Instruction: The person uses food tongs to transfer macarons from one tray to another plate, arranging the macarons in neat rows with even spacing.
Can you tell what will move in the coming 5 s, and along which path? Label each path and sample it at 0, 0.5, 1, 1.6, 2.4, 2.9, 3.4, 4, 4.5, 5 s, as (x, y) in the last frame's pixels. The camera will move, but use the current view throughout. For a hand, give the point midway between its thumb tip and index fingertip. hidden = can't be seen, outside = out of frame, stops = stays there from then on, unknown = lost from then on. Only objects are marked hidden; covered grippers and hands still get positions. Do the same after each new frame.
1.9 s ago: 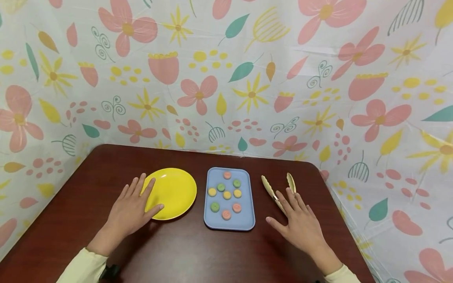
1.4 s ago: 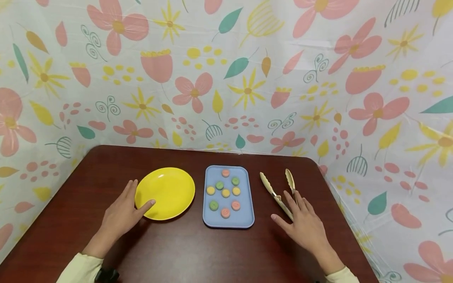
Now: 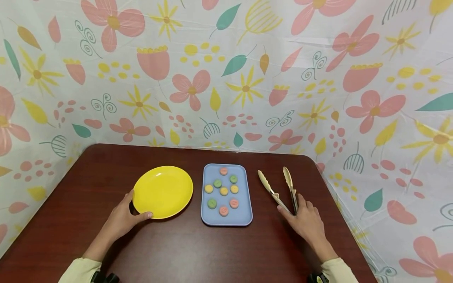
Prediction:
cream-tipped food tongs: (285, 193) (284, 194) (285, 194) (287, 194) (291, 189) (280, 196) (275, 200) (268, 205) (263, 207) (262, 208)
right hand: (297, 200) (294, 200) (294, 201) (295, 206) (303, 201) (297, 202) (292, 206) (286, 209) (281, 210) (279, 211)

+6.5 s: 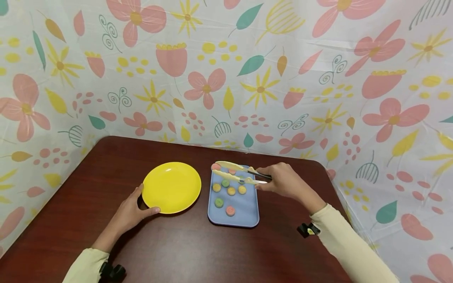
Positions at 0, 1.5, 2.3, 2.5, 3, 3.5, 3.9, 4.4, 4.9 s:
cream-tipped food tongs: (245, 175) (195, 168) (189, 173) (188, 173) (189, 172) (206, 170) (226, 179) (247, 194) (257, 212)
pink macaron: (216, 167) (170, 165) (165, 171) stops
right hand: (262, 179) (213, 172) (204, 175) (203, 176) (205, 175) (224, 174) (242, 183) (264, 199) (274, 219)

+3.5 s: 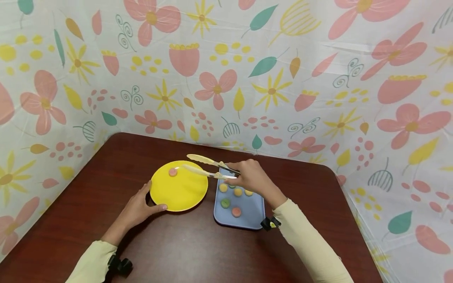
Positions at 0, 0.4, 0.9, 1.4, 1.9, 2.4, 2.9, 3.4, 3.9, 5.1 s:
cream-tipped food tongs: (214, 170) (234, 179) (254, 196) (264, 215) (266, 222) (266, 223) (264, 220) (251, 201) (233, 183) (207, 173)
pink macaron: (236, 211) (236, 211) (236, 211) (236, 211) (236, 211) (237, 211) (236, 207) (222, 189) (204, 174) (185, 168)
right hand: (231, 175) (250, 184) (271, 202) (282, 222) (283, 228) (283, 229) (281, 227) (268, 207) (251, 188) (225, 177)

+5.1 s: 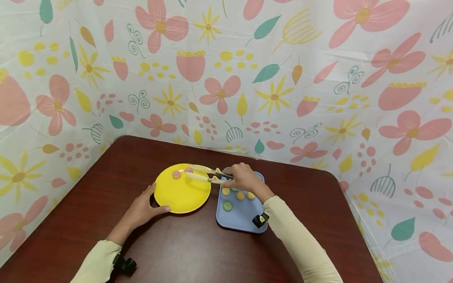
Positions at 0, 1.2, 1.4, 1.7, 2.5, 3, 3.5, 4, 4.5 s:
cream-tipped food tongs: (210, 175) (207, 178) (211, 176) (225, 178) (249, 200) (254, 213) (255, 217) stops
right hand: (228, 180) (224, 182) (228, 181) (240, 182) (267, 205) (272, 218) (272, 223) stops

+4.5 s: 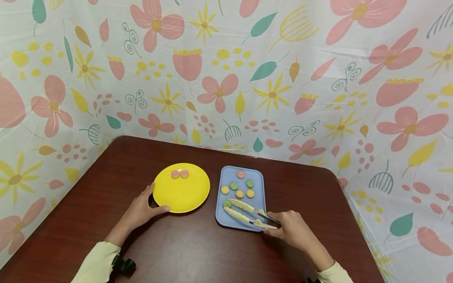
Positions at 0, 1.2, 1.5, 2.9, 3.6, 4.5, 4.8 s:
cream-tipped food tongs: (255, 217) (237, 186) (231, 182) (215, 178) (231, 177) (269, 196) (273, 201)
green macaron: (227, 204) (209, 177) (204, 173) (194, 173) stops
right hand: (271, 222) (254, 191) (246, 186) (232, 184) (246, 181) (285, 203) (289, 208)

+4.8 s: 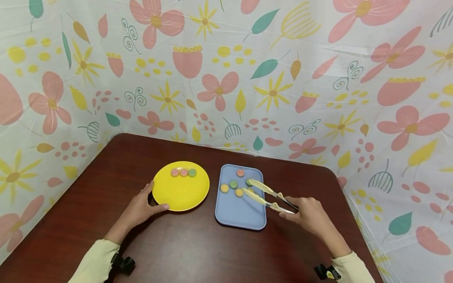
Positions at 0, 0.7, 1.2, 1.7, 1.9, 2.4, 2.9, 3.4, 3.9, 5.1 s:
cream-tipped food tongs: (273, 200) (275, 204) (274, 204) (274, 205) (274, 205) (273, 199) (257, 185) (229, 175) (209, 178) (196, 184)
yellow macaron: (250, 191) (250, 191) (250, 191) (250, 191) (250, 191) (248, 185) (230, 172) (201, 165) (182, 170) (173, 180)
right hand: (289, 207) (290, 212) (289, 213) (289, 212) (290, 212) (289, 205) (273, 191) (245, 180) (225, 184) (213, 189)

